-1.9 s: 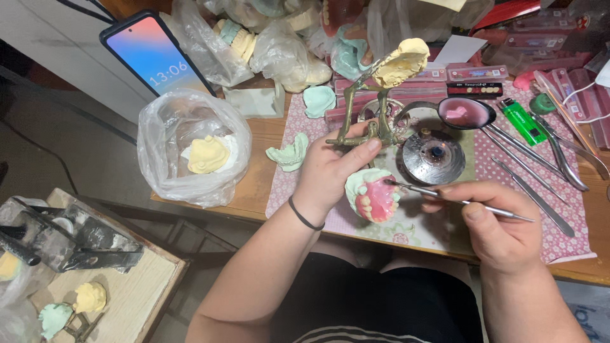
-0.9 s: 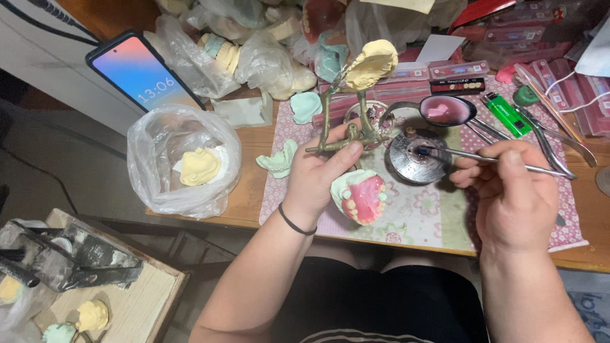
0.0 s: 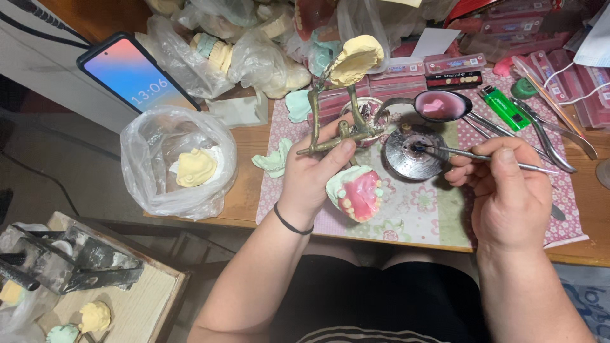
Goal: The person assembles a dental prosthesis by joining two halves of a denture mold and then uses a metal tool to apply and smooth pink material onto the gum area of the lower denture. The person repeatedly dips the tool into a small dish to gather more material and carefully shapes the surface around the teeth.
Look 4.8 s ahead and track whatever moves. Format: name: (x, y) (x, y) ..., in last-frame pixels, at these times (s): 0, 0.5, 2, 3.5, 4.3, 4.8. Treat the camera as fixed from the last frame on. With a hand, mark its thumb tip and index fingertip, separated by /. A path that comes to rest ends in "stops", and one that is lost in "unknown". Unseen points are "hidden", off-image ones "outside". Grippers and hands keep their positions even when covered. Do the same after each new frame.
slim metal wax spatula: (485, 159) (486, 160) (457, 224) (454, 218) (508, 134) (448, 214)
right hand: (502, 148)/(481, 151) (503, 149)/(484, 152) (463, 226)/(445, 218) (462, 227)/(445, 214) (520, 122)/(498, 123) (457, 219)/(437, 208)

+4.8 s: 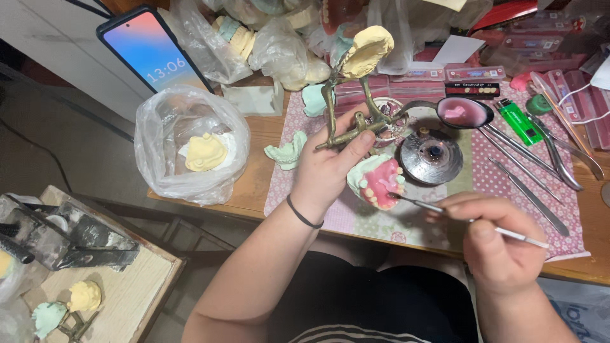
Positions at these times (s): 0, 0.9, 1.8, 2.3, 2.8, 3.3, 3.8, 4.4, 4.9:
slim metal wax spatula: (467, 219) (453, 245) (439, 238) (438, 237) (443, 246) (437, 248) (445, 247) (456, 242) (496, 173)
right hand: (477, 224)/(455, 213) (459, 264)/(435, 232) (440, 255)/(422, 228) (437, 253)/(421, 227) (441, 260)/(426, 234) (438, 263)/(422, 236) (451, 265)/(427, 235) (463, 256)/(438, 234) (500, 167)/(492, 164)

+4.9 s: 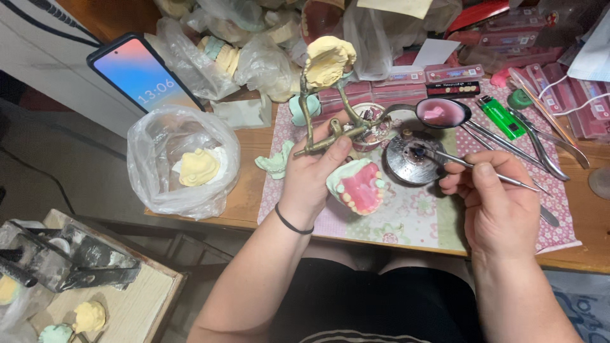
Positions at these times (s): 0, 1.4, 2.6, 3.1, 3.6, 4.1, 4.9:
slim metal wax spatula: (477, 170) (509, 144) (442, 210) (437, 211) (431, 208) (439, 211) (454, 201)
left hand: (348, 140)/(347, 115) (350, 141)/(346, 115) (353, 144)/(355, 126) stops
right hand: (479, 164)/(472, 161) (528, 132)/(510, 137) (456, 215)/(440, 207) (453, 215)/(429, 205) (441, 215)/(423, 204) (449, 218)/(430, 206) (466, 207)/(448, 197)

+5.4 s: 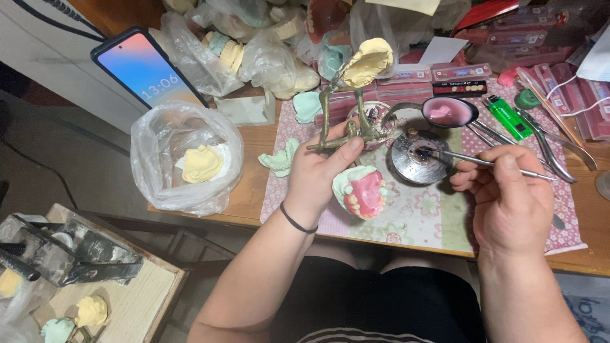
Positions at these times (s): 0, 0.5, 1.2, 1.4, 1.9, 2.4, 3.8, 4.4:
slim metal wax spatula: (486, 164) (489, 165) (490, 166) (490, 166) (489, 168) (490, 168) (445, 201) (450, 200)
right hand: (503, 156)/(488, 158) (507, 157)/(490, 159) (508, 159)/(491, 160) (509, 159)/(491, 160) (509, 161)/(490, 161) (508, 162)/(488, 161) (452, 206)/(436, 197) (461, 203)/(443, 194)

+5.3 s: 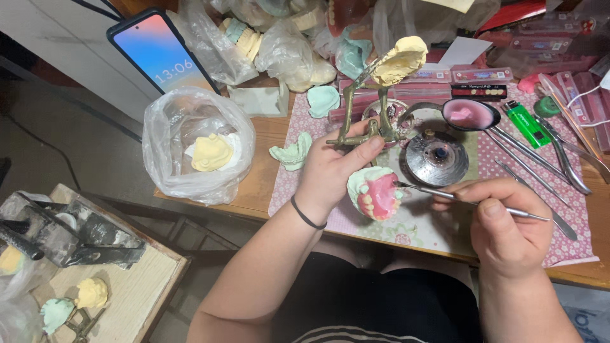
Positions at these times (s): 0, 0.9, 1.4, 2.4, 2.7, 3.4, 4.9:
slim metal wax spatula: (472, 202) (451, 207) (450, 213) (504, 173) (508, 174) (510, 177) (474, 237)
left hand: (378, 142)/(381, 124) (378, 142)/(381, 125) (380, 142)/(380, 124) (380, 141)/(384, 121) (380, 145)/(379, 116) (380, 147)/(381, 117) (378, 144)/(378, 112)
right hand: (485, 205)/(463, 194) (458, 211)/(442, 201) (457, 220)/(436, 208) (519, 163)/(502, 167) (523, 164)/(504, 167) (526, 166)/(507, 169) (486, 247)/(456, 232)

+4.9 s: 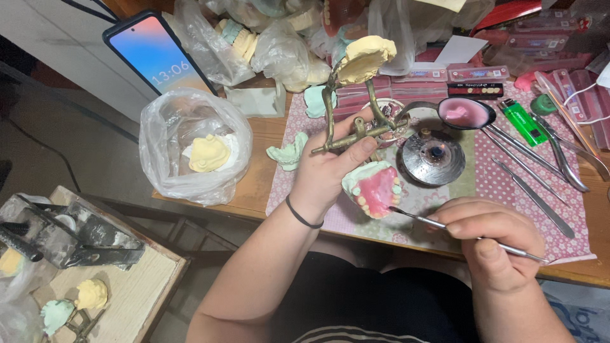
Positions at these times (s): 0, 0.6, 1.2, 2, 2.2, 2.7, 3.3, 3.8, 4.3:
slim metal wax spatula: (469, 235) (503, 173) (504, 175) (500, 204) (481, 211) (485, 215) (488, 217) (547, 165) (551, 183)
right hand: (480, 246)/(451, 231) (524, 163)/(497, 164) (523, 165)/(497, 164) (514, 208)/(496, 196) (487, 218)/(469, 206) (488, 220)/(473, 210) (492, 224)/(476, 213) (548, 156)/(536, 153) (575, 186)/(542, 177)

